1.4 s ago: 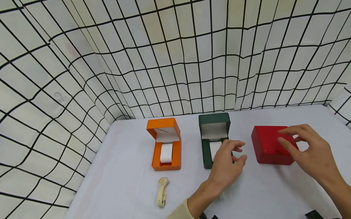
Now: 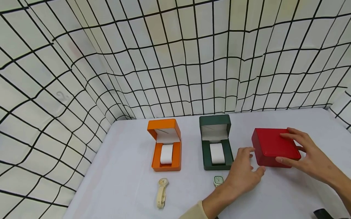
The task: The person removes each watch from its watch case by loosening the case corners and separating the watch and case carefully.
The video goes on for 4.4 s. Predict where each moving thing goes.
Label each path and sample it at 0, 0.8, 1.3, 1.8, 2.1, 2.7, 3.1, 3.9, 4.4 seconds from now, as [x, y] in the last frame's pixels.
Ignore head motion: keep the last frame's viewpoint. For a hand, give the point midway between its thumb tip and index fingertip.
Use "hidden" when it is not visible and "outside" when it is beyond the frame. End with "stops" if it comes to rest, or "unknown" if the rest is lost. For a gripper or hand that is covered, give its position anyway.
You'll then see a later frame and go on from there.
left hand: [252, 157] [255, 158] [258, 160] [260, 159] [261, 158] [261, 154] [259, 151] stops

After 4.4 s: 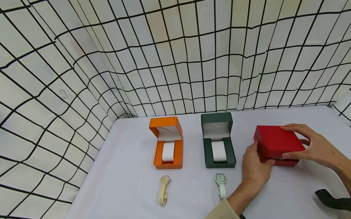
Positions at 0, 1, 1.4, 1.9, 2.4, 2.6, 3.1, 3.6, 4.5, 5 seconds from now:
red watch box: [279, 144] [278, 141] [278, 141] [278, 139] [278, 138] [278, 138] [277, 136] [277, 135] [277, 134] [276, 132]
right hand: [274, 140] [275, 132] [275, 130] [275, 126] [275, 126] [275, 124] [276, 121] [277, 116] [283, 115] [292, 123]

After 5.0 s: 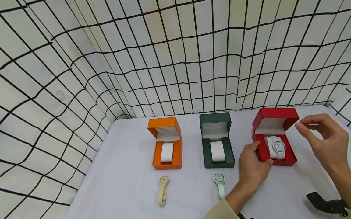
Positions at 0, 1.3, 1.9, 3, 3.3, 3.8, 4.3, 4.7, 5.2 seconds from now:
white square-faced watch: [279, 147] [279, 146] [281, 147] [283, 146] [285, 143] [286, 144] [285, 145] [283, 146] [282, 147]
left hand: [259, 149] [259, 149] [259, 150] [260, 150] [260, 150] [260, 150] [258, 142] [263, 138] [263, 136]
right hand: [290, 122] [264, 145] [267, 146] [268, 144] [270, 140] [271, 141] [270, 142] [270, 143] [268, 144]

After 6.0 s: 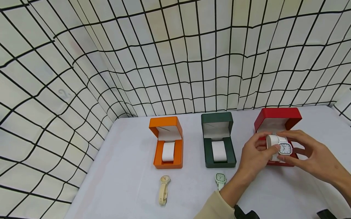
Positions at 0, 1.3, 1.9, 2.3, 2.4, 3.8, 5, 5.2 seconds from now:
white square-faced watch: [285, 148] [285, 150] [289, 149] [289, 150] [290, 151] [292, 145] [288, 162] [286, 165]
left hand: [267, 139] [266, 142] [263, 142] [264, 141] [263, 141] [266, 141] [260, 141] [260, 141]
right hand: [271, 146] [271, 147] [273, 146] [275, 145] [275, 145] [283, 141] [280, 158] [278, 161]

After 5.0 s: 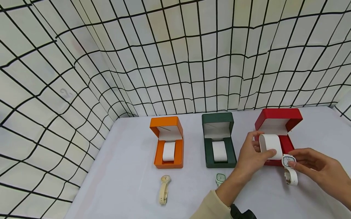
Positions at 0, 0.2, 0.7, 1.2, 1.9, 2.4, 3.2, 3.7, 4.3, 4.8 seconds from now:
white square-faced watch: [288, 162] [287, 165] [287, 172] [286, 178] [286, 181] stops
white watch cushion: [271, 146] [271, 146] [270, 146] [271, 147] [272, 148] [273, 149] [279, 148] [282, 148] stops
left hand: [261, 141] [261, 141] [260, 141] [260, 143] [262, 144] [263, 144] [266, 145] [270, 147] [273, 148] [275, 150]
right hand: [280, 158] [279, 162] [279, 167] [277, 173] [278, 176] [279, 176] [282, 153] [280, 151] [283, 148] [281, 147]

